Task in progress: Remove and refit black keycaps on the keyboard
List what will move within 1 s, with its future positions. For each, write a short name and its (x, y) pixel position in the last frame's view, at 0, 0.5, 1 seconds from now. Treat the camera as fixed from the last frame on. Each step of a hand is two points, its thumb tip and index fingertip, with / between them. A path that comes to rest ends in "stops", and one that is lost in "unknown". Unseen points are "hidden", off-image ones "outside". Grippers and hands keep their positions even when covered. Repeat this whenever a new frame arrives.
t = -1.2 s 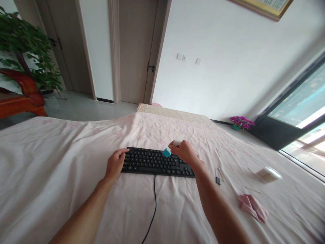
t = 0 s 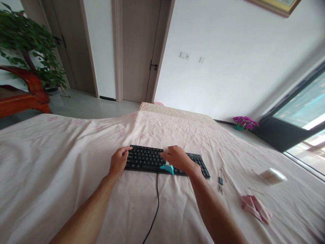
white brush with teal bristles: (168, 166) (155, 160) (148, 158)
right hand: (163, 153)/(166, 161) (155, 158)/(160, 163) (149, 158)/(149, 161)

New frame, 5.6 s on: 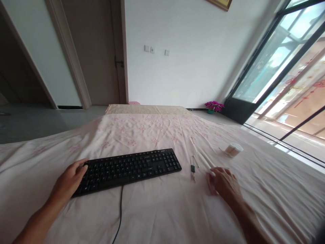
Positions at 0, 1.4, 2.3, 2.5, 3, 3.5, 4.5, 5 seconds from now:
wire keycap puller with black grip: (193, 169) (193, 169) (193, 167) (195, 167) (176, 165) (164, 169) (159, 172) (159, 170)
left hand: (87, 165)/(88, 160) (162, 201)/(162, 181) (157, 200)/(162, 172) (148, 196)/(153, 164) (130, 210)/(141, 173) (152, 178)/(157, 170) (160, 177)/(156, 178) (158, 174)/(160, 173)
right hand: (215, 176)/(209, 170) (169, 192)/(167, 172) (193, 167)/(194, 159) (195, 170)/(192, 163) (178, 160)/(174, 163) (164, 161)/(162, 169) (158, 169)/(157, 175) (164, 166)/(159, 172)

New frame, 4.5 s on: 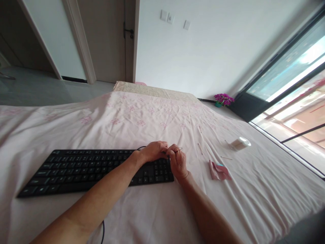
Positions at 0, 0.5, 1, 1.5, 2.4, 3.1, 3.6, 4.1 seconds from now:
wire keycap puller with black grip: (171, 153) (172, 151) (173, 153) (165, 151) (174, 150) (187, 147) stops
black keycap: hidden hidden hidden hidden (168, 152) (168, 152) (163, 140) (170, 138)
left hand: (170, 158)/(166, 158) (169, 155)/(170, 154) (166, 153)/(170, 154) (166, 153)/(166, 156) (171, 154)/(169, 156) (168, 154)/(171, 152) (163, 140)/(164, 139) (169, 137)/(171, 137)
right hand: (171, 151)/(168, 156) (178, 149)/(172, 154) (176, 148)/(172, 154) (166, 150)/(165, 156) (174, 149)/(170, 154) (194, 142)/(185, 146) stops

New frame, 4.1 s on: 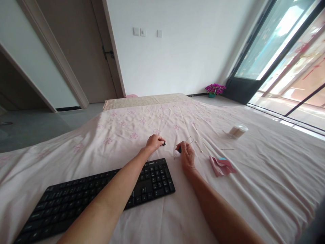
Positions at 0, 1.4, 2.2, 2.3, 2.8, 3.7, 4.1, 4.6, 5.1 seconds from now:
wire keycap puller with black grip: (180, 149) (159, 162) (163, 160) (165, 159) (169, 142) (174, 142) stops
black keycap: hidden hidden (155, 164) (157, 163) (160, 153) (163, 141) (165, 143) stops
left hand: (163, 143)/(165, 142) (159, 167)/(158, 168) (161, 164)/(162, 165) (161, 163)/(163, 160) (161, 169)/(164, 168) (161, 143)/(164, 143) (163, 145)/(165, 141) (165, 144)/(166, 142) (167, 145)/(167, 140)
right hand: (184, 142)/(178, 147) (159, 157)/(157, 167) (164, 155)/(161, 164) (169, 152)/(163, 160) (167, 140)/(166, 140) (173, 144)/(172, 140) (173, 143)/(171, 141) stops

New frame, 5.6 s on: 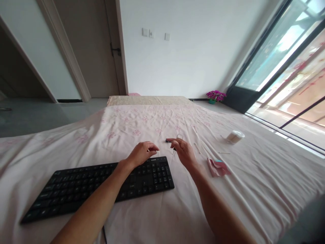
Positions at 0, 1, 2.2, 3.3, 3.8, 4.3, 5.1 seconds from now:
wire keycap puller with black grip: (174, 147) (157, 160) (164, 154) (167, 139) (166, 137) (159, 156) (151, 161)
black keycap: hidden hidden (153, 156) (162, 140) (160, 141) stops
left hand: (157, 152)/(160, 151) (156, 163)/(158, 162) (156, 160)/(160, 155) (152, 154)/(155, 152) (146, 153)/(148, 153) (149, 157)/(153, 157) (152, 163)/(151, 166)
right hand: (173, 141)/(168, 141) (156, 158)/(155, 162) (168, 152)/(161, 155) (164, 138)/(165, 140) (163, 133)/(161, 139) (157, 153)/(157, 156) (149, 161)/(148, 165)

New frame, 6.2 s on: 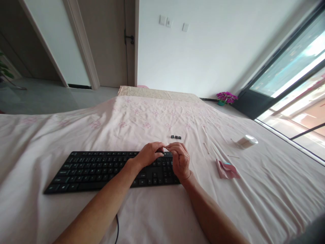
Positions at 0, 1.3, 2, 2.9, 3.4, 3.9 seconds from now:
wire keycap puller with black grip: (171, 150) (175, 133) (178, 154) (172, 149) (163, 150) (163, 152)
black keycap: (162, 150) (169, 137) stops
left hand: (163, 154)/(167, 150) (156, 144)/(160, 141) (132, 154)/(132, 154) (155, 142)/(155, 145) (154, 146)/(157, 147) (154, 149)/(158, 149)
right hand: (174, 150)/(169, 152) (172, 132)/(171, 134) (175, 153)/(174, 154) (170, 144)/(169, 146) (162, 147)/(161, 150) (159, 150)/(158, 154)

